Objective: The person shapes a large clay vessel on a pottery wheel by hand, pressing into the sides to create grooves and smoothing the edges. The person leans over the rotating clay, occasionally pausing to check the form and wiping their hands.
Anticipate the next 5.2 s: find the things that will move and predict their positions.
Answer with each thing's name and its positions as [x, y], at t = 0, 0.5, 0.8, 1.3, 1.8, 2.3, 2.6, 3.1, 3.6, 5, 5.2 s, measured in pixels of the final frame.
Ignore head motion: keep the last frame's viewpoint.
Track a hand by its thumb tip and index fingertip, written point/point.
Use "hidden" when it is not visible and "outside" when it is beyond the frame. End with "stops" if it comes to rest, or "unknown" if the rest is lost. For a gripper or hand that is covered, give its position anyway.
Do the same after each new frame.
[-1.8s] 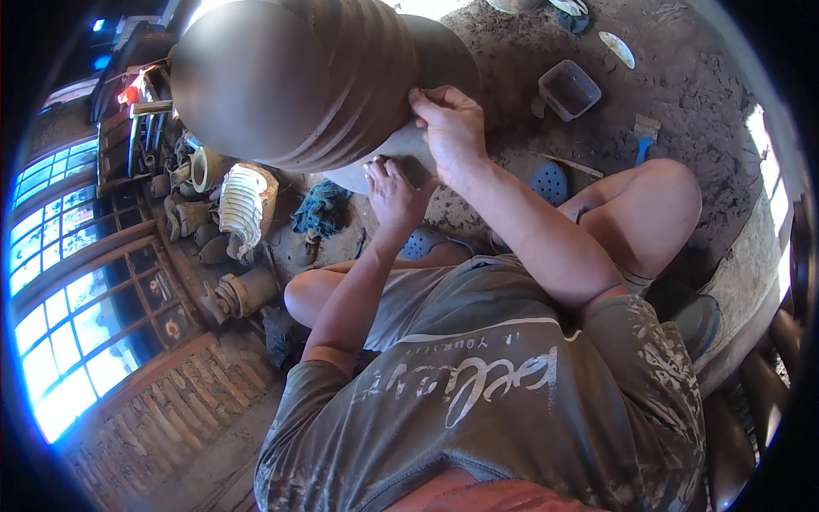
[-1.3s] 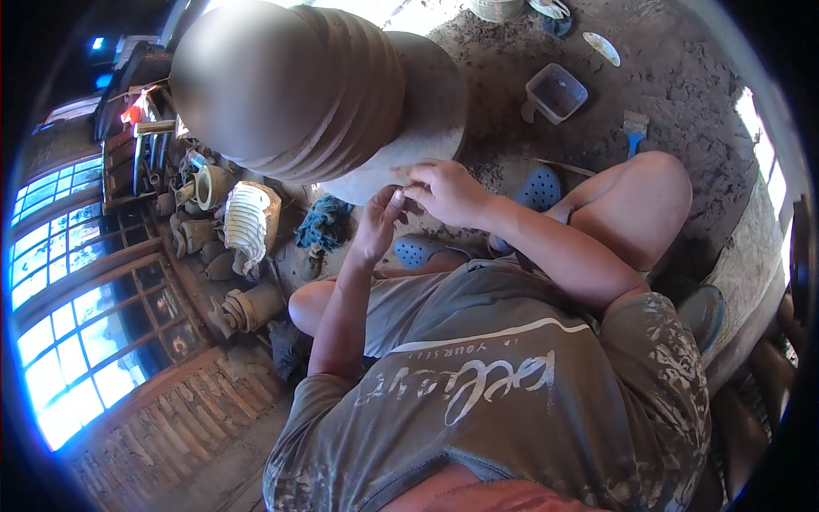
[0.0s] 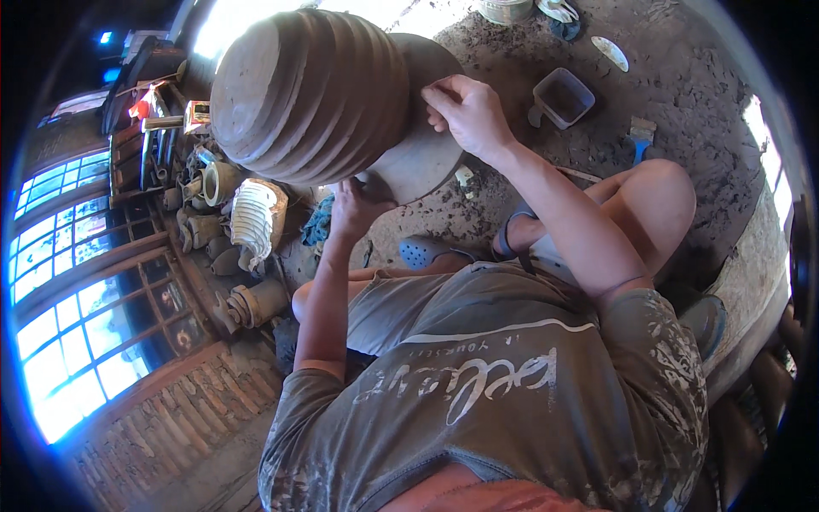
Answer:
round pottery wheel: [416, 143] [416, 147] [416, 146] [418, 146] [421, 139] [435, 106] [438, 105] [436, 113] [439, 110] [433, 103] [426, 126]
small dark clay lump: [374, 187] [357, 191] [360, 192] [376, 191] [387, 189] [399, 185] [388, 183] [386, 193] [355, 200] [370, 193] [370, 190]
left hand: [390, 205]/[354, 174] [371, 210]/[346, 163] [374, 213]/[349, 170] [389, 211]/[356, 177] [409, 208]/[367, 184] [414, 195]/[375, 175] [413, 202]/[370, 178] [409, 199]/[370, 180] [376, 213]/[358, 175] [388, 209]/[356, 179] [385, 213]/[355, 181]
right hand: [426, 96]/[425, 96] [416, 81]/[417, 85] [413, 79]/[413, 80] [408, 78]/[414, 86] [416, 86]/[419, 89] [396, 130]/[400, 137] [398, 154]/[401, 147] [376, 166]/[378, 172] [385, 157]/[389, 167] [400, 134]/[397, 121] [382, 206]/[382, 200]

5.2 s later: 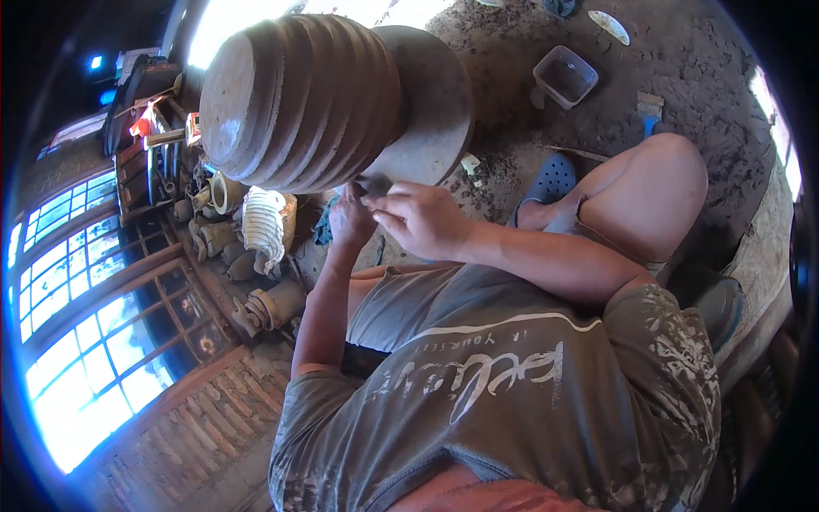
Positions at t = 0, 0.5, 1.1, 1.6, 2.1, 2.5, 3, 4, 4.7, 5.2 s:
large ribbed clay vessel: [302, 102] [303, 103] [302, 101] [302, 101] [304, 94] [305, 104] [322, 81] [324, 84] [326, 73] [312, 93]
round pottery wheel: [425, 118] [424, 130] [411, 148] [432, 110] [419, 136] [389, 159] [388, 159] [373, 160] [377, 148] [373, 161]
small dark clay lump: [375, 187] [370, 192] [374, 193] [374, 194] [388, 189] hidden hidden [477, 156] hidden hidden
left hand: [392, 209]/[359, 179] [387, 207]/[352, 184] [391, 208]/[356, 184] [394, 203]/[358, 181] [408, 202]/[359, 173] [444, 188]/[414, 179] [508, 162]/[494, 142] [495, 189]/[488, 155] [487, 178]/[434, 147] [449, 187]/[420, 169]
right hand: [383, 208]/[383, 200] [400, 40]/[385, 34] [408, 102]/[396, 82] [381, 193]/[375, 169] [403, 64]/[408, 69] [404, 108]/[410, 113] [427, 95]/[431, 95] [452, 155]/[448, 133] [725, 82]/[734, 65] [667, 88]/[677, 84]

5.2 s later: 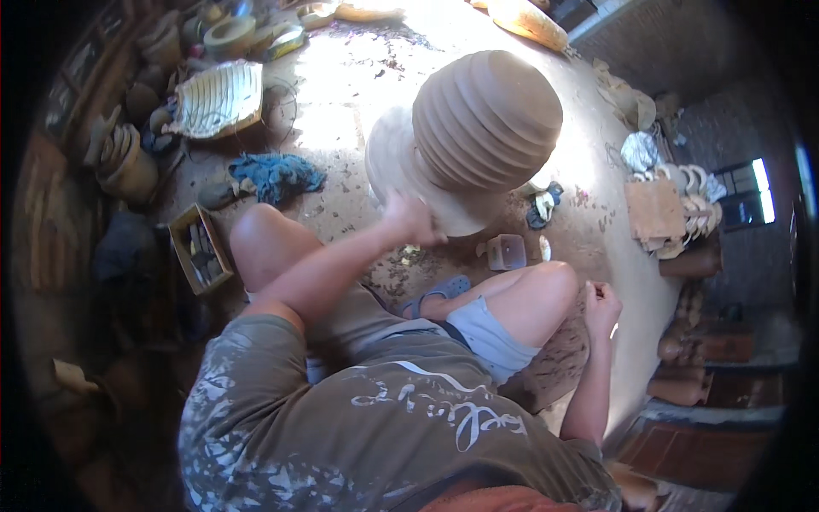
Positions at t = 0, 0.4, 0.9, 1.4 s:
large ribbed clay vessel: [486, 122] [490, 124] [489, 120] [465, 95]
round pottery wheel: [422, 179] [439, 191] [437, 189] [447, 193]
small dark clay lump: hidden hidden [405, 205] [414, 222]
left hand: [445, 243]/[419, 215] [429, 219]/[416, 197] [417, 219]/[401, 200] [422, 245]/[394, 221]
right hand: [591, 283]/[594, 286] [573, 302]/[574, 303] [525, 340]/[526, 342] [511, 325]/[511, 314]

